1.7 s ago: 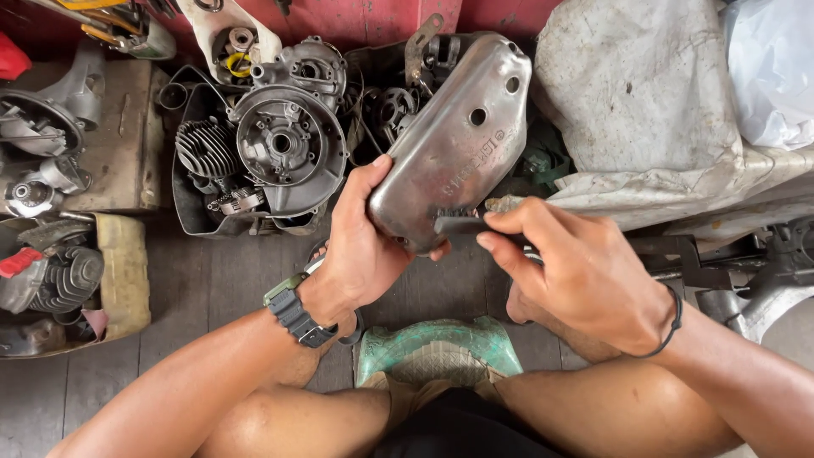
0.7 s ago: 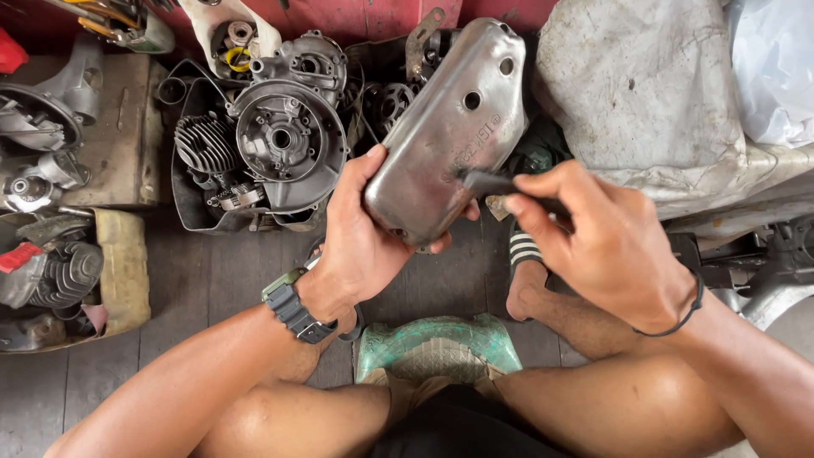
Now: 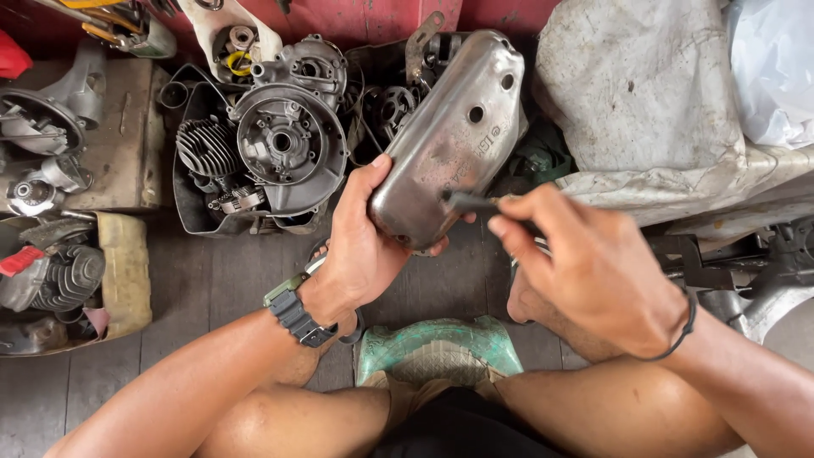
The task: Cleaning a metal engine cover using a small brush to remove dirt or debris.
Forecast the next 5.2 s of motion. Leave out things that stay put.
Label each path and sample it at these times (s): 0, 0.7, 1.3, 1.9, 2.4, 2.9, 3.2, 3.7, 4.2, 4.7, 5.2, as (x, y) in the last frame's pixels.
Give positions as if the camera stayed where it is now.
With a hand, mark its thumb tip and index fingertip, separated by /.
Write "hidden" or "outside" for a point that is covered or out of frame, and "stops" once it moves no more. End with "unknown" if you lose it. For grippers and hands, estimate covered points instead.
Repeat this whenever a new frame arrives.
silver metal engine cover: (449, 140) (458, 140) (456, 139) (462, 144) (467, 148) (466, 150) (464, 150) stops
small black brush: (500, 209) (506, 200) (504, 195) (509, 190) (491, 223) (510, 194) (510, 195) (508, 191) (488, 222) (502, 204) (513, 187)
left hand: (388, 156)/(445, 162) (399, 159)/(455, 158) (397, 157)/(458, 153) (402, 161)/(462, 164) (405, 162)/(455, 181) (407, 164)/(466, 165) (404, 163)/(463, 165) (402, 163)/(461, 158) (402, 163)/(449, 182) (404, 164)/(461, 169) (403, 166)/(459, 163)
right hand: (502, 230)/(515, 214) (509, 226)/(519, 206) (506, 221)/(520, 202) (510, 215)/(524, 194) (493, 245)/(502, 227) (510, 221)/(527, 201) (511, 220)/(525, 200) (509, 217)/(522, 195) (489, 245)/(497, 225) (503, 228)/(516, 207) (517, 206)/(529, 187)

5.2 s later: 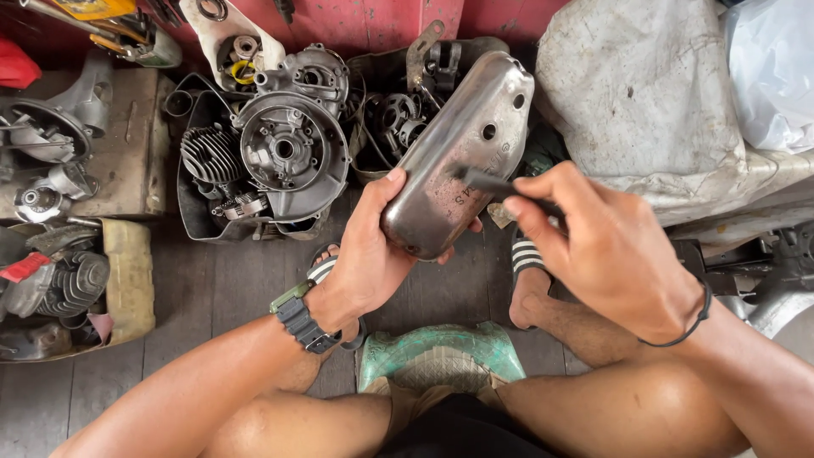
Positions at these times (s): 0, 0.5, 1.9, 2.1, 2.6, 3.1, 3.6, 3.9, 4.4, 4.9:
silver metal engine cover: (459, 154) (463, 154) (467, 160) (468, 161) (480, 175) (481, 179) stops
small black brush: (513, 191) (496, 219) (530, 192) (555, 170) (531, 200) (530, 206) (538, 197) (527, 213) (536, 202) (526, 217)
left hand: (403, 170)/(459, 168) (402, 171)/(455, 183) (408, 173)/(463, 176) (409, 175)/(464, 182) (424, 189)/(467, 212) (426, 196)/(443, 253) (424, 199)/(445, 251) (426, 199)/(413, 258) (424, 197)/(395, 245) (428, 200)/(402, 253)
right hand: (517, 210)/(529, 191) (496, 243)/(515, 223) (522, 212)/(528, 196) (550, 178)/(562, 171) (524, 224)/(534, 201) (520, 222)/(543, 209) (525, 220)/(552, 201) (513, 236)/(535, 213) (523, 215)/(560, 206) (511, 235)/(532, 217)

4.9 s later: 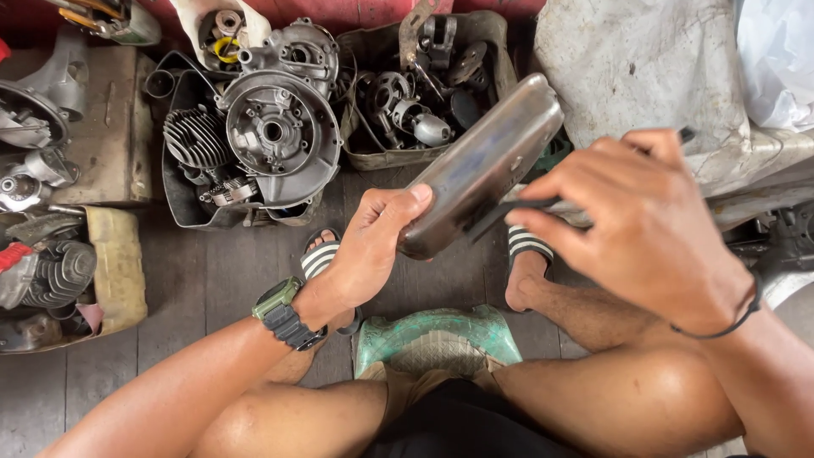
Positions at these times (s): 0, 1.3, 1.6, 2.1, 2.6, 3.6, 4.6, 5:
silver metal engine cover: (482, 165) (469, 161) (473, 163) (474, 163) (474, 158) (466, 160) (473, 157) (470, 152)
small black brush: (525, 204) (533, 187) (526, 194) (536, 186) (537, 186) (519, 200) (547, 176) (531, 187)
left hand: (422, 187)/(396, 243) (412, 182)/(460, 207) (417, 182)/(452, 230) (418, 179)/(466, 203) (416, 176)/(466, 204) (404, 174)/(451, 197) (414, 170)/(471, 163) (408, 165)/(466, 170)
right hand: (509, 223)/(532, 203) (518, 200)/(545, 186) (511, 214)/(538, 193) (521, 205)/(549, 188) (522, 205)/(544, 191) (505, 217)/(520, 207) (535, 191)/(545, 176) (519, 203)/(528, 191)

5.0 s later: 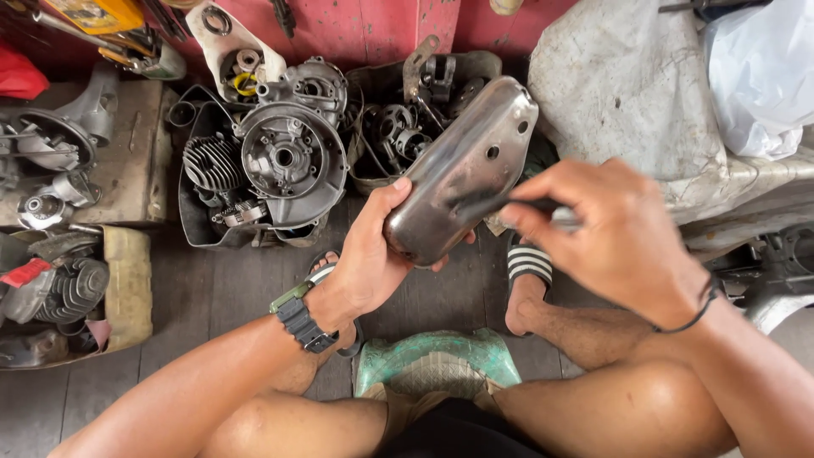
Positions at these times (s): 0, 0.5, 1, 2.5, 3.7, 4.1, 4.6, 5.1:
silver metal engine cover: (463, 170) (457, 165) (489, 137) (462, 204) (462, 211) (458, 212) (459, 208) (466, 209)
small black brush: (516, 201) (520, 184) (546, 170) (497, 235) (493, 254) (493, 250) (504, 231) (497, 250)
left hand: (407, 181)/(459, 187) (401, 177)/(457, 181) (424, 159)/(479, 161) (404, 241)/(460, 216) (401, 246)/(455, 224) (399, 249)/(452, 225) (401, 244)/(462, 217) (405, 246)/(457, 225)
right hand: (506, 215)/(514, 205) (515, 192)/(521, 178) (538, 189)/(549, 171) (493, 261)/(500, 232) (482, 275)/(501, 254) (485, 273)/(501, 247) (499, 247)/(507, 225) (488, 274)/(503, 252)

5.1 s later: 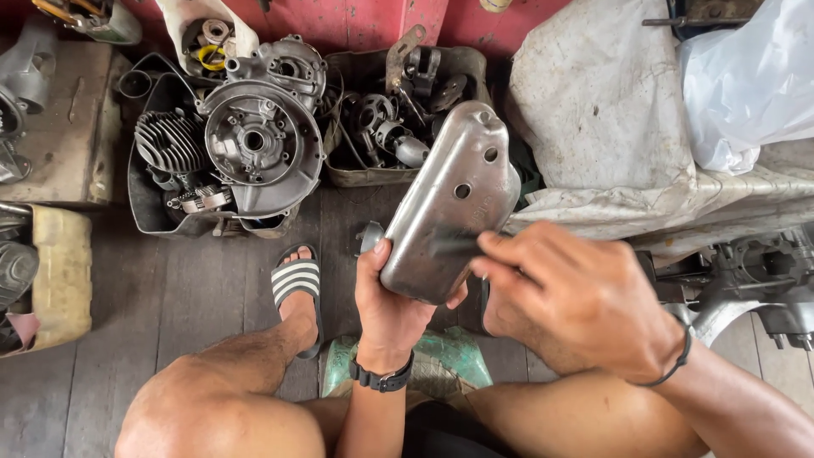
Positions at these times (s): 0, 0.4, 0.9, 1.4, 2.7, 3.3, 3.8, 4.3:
small black brush: (486, 248) (493, 231) (497, 225) (473, 258) (481, 231) (494, 228) (497, 231) (480, 253)
left hand: (386, 240)/(441, 221) (382, 243)/(445, 216) (382, 240)/(444, 214) (381, 238)/(435, 222) (396, 241)/(454, 223) (398, 247)/(452, 216) (389, 248)/(442, 219) (403, 250)/(446, 242)
right hand: (476, 273)/(492, 250) (490, 255)/(502, 229) (490, 249)/(505, 222) (470, 281)/(479, 263) (476, 246)/(488, 227) (497, 242)/(503, 224) (499, 246)/(502, 225) (478, 274)/(482, 248)

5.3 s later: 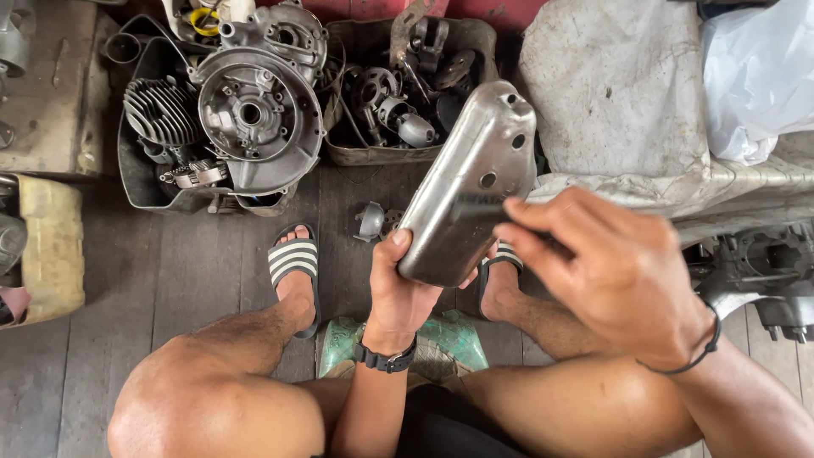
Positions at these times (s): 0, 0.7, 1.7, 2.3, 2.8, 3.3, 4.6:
small black brush: (506, 214) (489, 235) (482, 242) (476, 246) (489, 230) (500, 217) (515, 207)
left hand: (407, 228)/(467, 207) (399, 228)/(455, 219) (402, 225)/(458, 215) (405, 224)/(455, 220) (406, 226)/(460, 216) (407, 229)/(455, 221) (429, 243)/(424, 269)
right hand: (507, 241)/(521, 214) (483, 258)/(497, 232) (479, 264)/(492, 242) (472, 267)/(478, 239) (484, 255)/(498, 230) (497, 237)/(511, 221) (512, 235)/(525, 211)

